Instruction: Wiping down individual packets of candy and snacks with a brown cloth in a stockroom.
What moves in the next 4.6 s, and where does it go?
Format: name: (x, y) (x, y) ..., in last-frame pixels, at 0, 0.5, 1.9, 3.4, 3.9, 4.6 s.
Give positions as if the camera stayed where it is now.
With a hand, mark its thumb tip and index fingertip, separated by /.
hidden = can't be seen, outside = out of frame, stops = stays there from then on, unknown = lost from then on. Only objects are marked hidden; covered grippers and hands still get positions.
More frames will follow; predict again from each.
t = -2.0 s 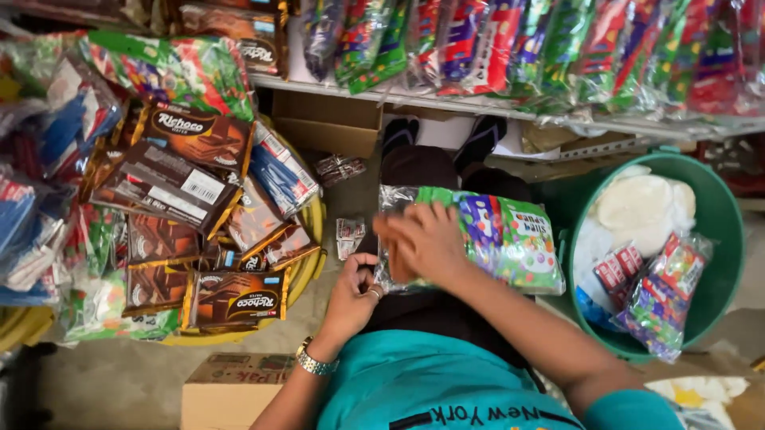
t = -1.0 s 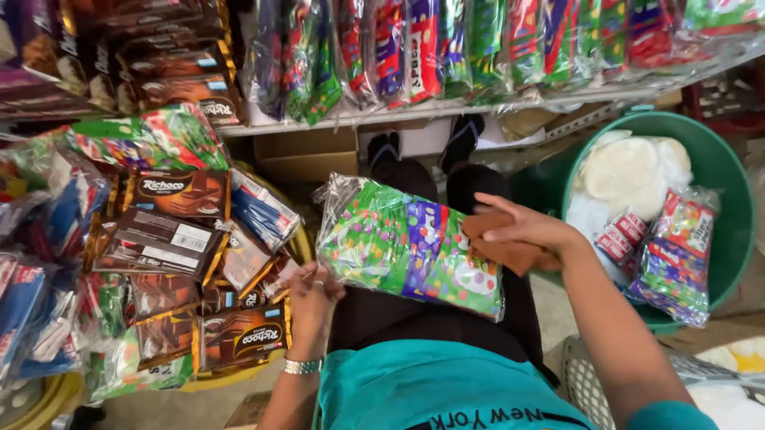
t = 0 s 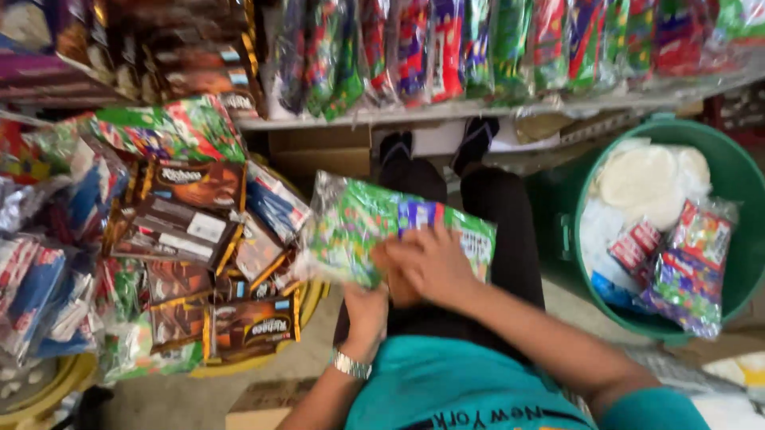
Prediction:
green Candy Balls multipack in clear plastic: (397, 239) (396, 241) (394, 240) (430, 248) (434, 242) (440, 260)
brown cloth: (396, 270) (410, 244) (473, 216) (435, 214) (406, 285) (405, 199)
left hand: (387, 278)/(380, 259) (395, 262)/(378, 253) (389, 264)/(372, 252) (394, 261)/(388, 256) (394, 266)/(394, 255) (410, 276)/(410, 269)
right hand: (400, 264)/(388, 249) (414, 243)/(419, 230) (459, 211)/(445, 194) (435, 212)/(431, 197) (415, 285)/(394, 266) (405, 203)/(397, 185)

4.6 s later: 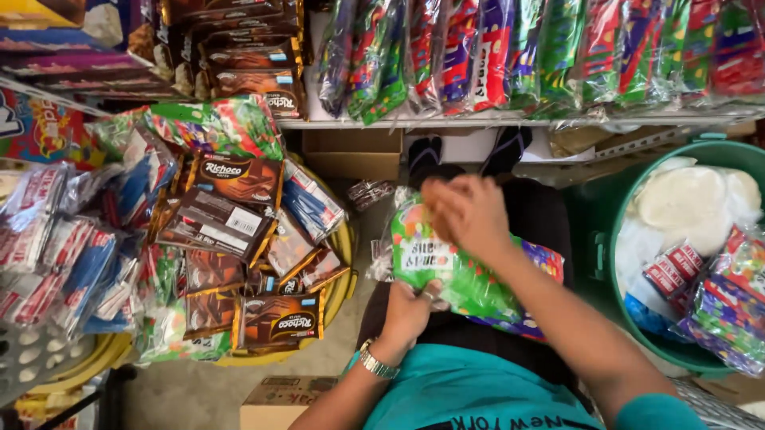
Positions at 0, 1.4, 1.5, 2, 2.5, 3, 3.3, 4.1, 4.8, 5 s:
green Candy Balls multipack in clear plastic: (469, 270) (473, 261) (472, 260) (471, 259) (474, 263) (482, 253) (484, 252) (480, 254) (423, 244) (423, 244)
brown cloth: (439, 208) (417, 269) (420, 266) (401, 265) (391, 225) (398, 260) (398, 220) (412, 256) (443, 201) (444, 198)
left hand: (438, 284)/(438, 277) (327, 239)/(383, 210) (338, 244)/(382, 216) (384, 288)/(383, 227) (377, 290)/(384, 225) (367, 239)/(400, 219) (396, 288)/(384, 221) (391, 273)/(378, 226) (323, 248)/(350, 230) (418, 292)/(408, 273)
right hand: (438, 211)/(431, 194) (388, 312)/(373, 302) (384, 296)/(374, 284) (381, 261)/(380, 250) (389, 218)/(384, 207) (398, 249)/(385, 236) (404, 221)/(390, 208) (422, 257)/(403, 246) (444, 199)/(451, 183) (446, 200)/(454, 183)

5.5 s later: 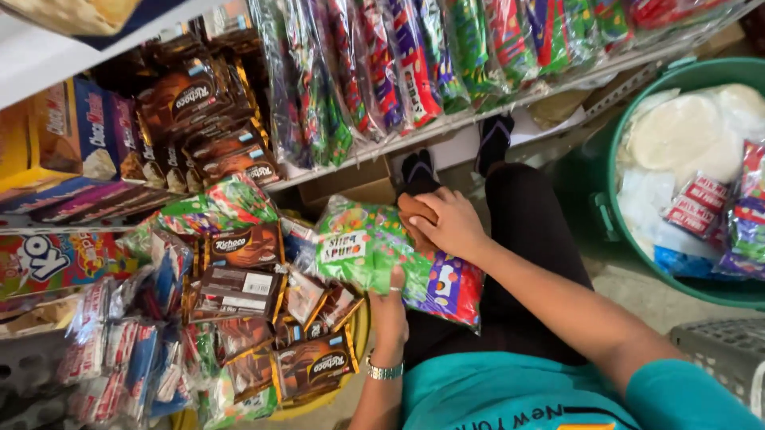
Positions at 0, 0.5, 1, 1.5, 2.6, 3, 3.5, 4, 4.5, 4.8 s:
green Candy Balls multipack in clear plastic: (397, 259) (387, 262) (386, 258) (379, 262) (398, 265) (396, 255) (405, 263) (413, 251) (413, 241) (397, 241)
brown cloth: (417, 221) (417, 239) (426, 328) (431, 253) (389, 243) (357, 298) (408, 216) (431, 226) (386, 291) (462, 287)
left hand: (401, 266)/(386, 264) (391, 274)/(375, 269) (373, 280)/(370, 276) (372, 274)/(366, 271) (381, 271)/(382, 267) (383, 293)/(385, 289) (392, 275)/(393, 269) (416, 277)/(416, 260) (354, 287)/(382, 263) (332, 280)/(367, 244)
right hand: (414, 223)/(417, 201) (424, 239)/(416, 230) (438, 315)/(426, 309) (430, 255)/(433, 244) (393, 239)/(384, 234) (355, 292)/(354, 283) (407, 211)/(406, 196) (424, 222)/(427, 202) (387, 301)/(367, 293) (471, 298)/(448, 292)

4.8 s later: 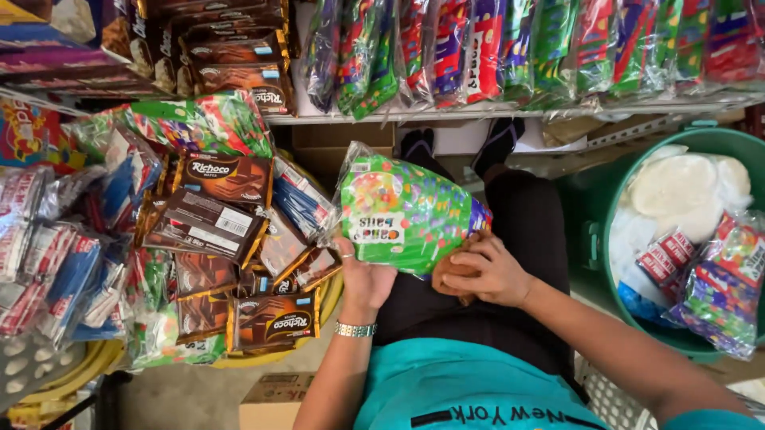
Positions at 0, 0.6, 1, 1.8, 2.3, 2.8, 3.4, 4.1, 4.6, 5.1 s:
green Candy Balls multipack in clear plastic: (410, 213) (416, 224) (415, 217) (418, 231) (420, 225) (423, 233) (426, 240) (428, 229) (427, 233) (433, 251)
brown cloth: (454, 275) (361, 238) (464, 276) (471, 207) (413, 242) (419, 213) (367, 194) (353, 253) (341, 227) (359, 179)
left hand: (331, 236)/(374, 208) (345, 244)/(380, 230) (343, 240)/(381, 220) (351, 241)/(383, 221) (361, 239)/(389, 222) (334, 241)/(329, 211) (346, 257)/(365, 217) (320, 214)/(360, 170) (345, 231)/(368, 193) (367, 253)/(369, 218)
right hand: (461, 287)/(438, 276) (348, 248)/(333, 236) (462, 295)/(446, 279) (474, 210)/(476, 189) (412, 246)/(393, 230) (417, 211)/(415, 189) (365, 187)/(360, 169) (344, 253)/(327, 237) (345, 232)/(330, 203) (360, 177)/(353, 148)

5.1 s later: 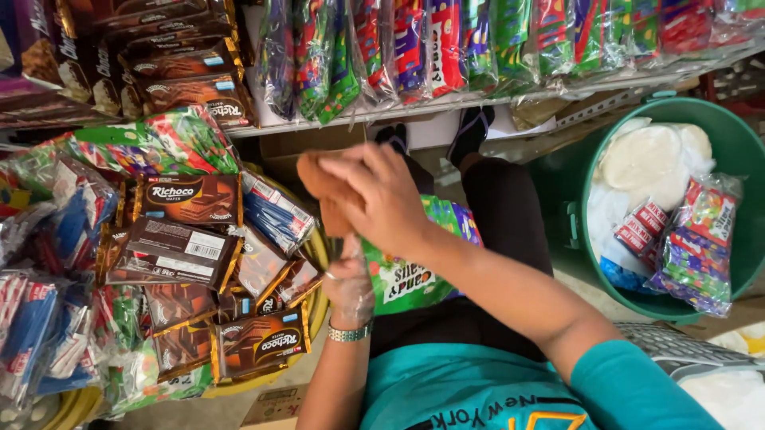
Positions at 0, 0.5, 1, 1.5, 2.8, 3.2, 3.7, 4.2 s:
green Candy Balls multipack in clear plastic: (412, 253) (419, 247) (406, 243) (400, 245) (386, 253) (380, 251) (376, 247) (424, 244)
brown cloth: (329, 190) (339, 242) (378, 212) (465, 219) (354, 300) (503, 227) (484, 259) (529, 264)
left hand: (345, 263)/(345, 226) (297, 242)/(355, 191) (359, 238)/(323, 193) (355, 231)/(338, 208) (304, 280)/(293, 262) (302, 282)/(256, 242) (374, 247)/(350, 203) (433, 291)/(437, 221)
right hand: (329, 187)/(319, 159) (340, 241)/(327, 222) (376, 208)/(383, 182) (462, 212)/(461, 203) (362, 301)/(351, 277) (497, 218)/(492, 189) (466, 261)/(453, 237) (519, 250)/(517, 224)

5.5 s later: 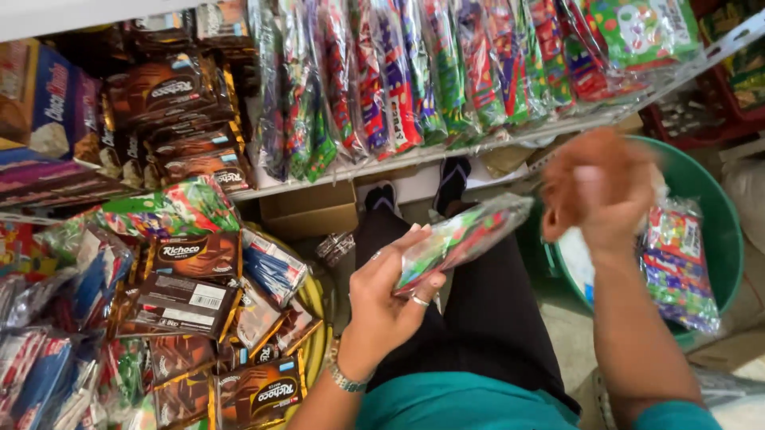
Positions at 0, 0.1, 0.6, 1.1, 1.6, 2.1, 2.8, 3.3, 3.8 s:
green Candy Balls multipack in clear plastic: (454, 241) (451, 234) (413, 268) (406, 278) (403, 263) (453, 241) (390, 262) (385, 255) (385, 242)
brown cloth: (588, 179) (617, 178) (477, 253) (484, 271) (466, 309) (559, 226) (483, 294) (527, 271) (522, 286)
left hand: (442, 277)/(429, 249) (433, 271)/(425, 246) (437, 272)/(439, 253) (425, 268)/(419, 257) (436, 289)/(442, 288) (418, 265)/(418, 265) (437, 286)/(449, 277) (425, 280)/(434, 266) (453, 274)/(460, 265)
right hand: (576, 172)/(577, 155) (602, 184)/(603, 149) (497, 252)/(471, 226) (476, 262)/(449, 211) (466, 299)/(445, 269) (552, 251)/(550, 208) (464, 292)/(451, 253) (507, 278)/(510, 248) (500, 310)/(484, 235)

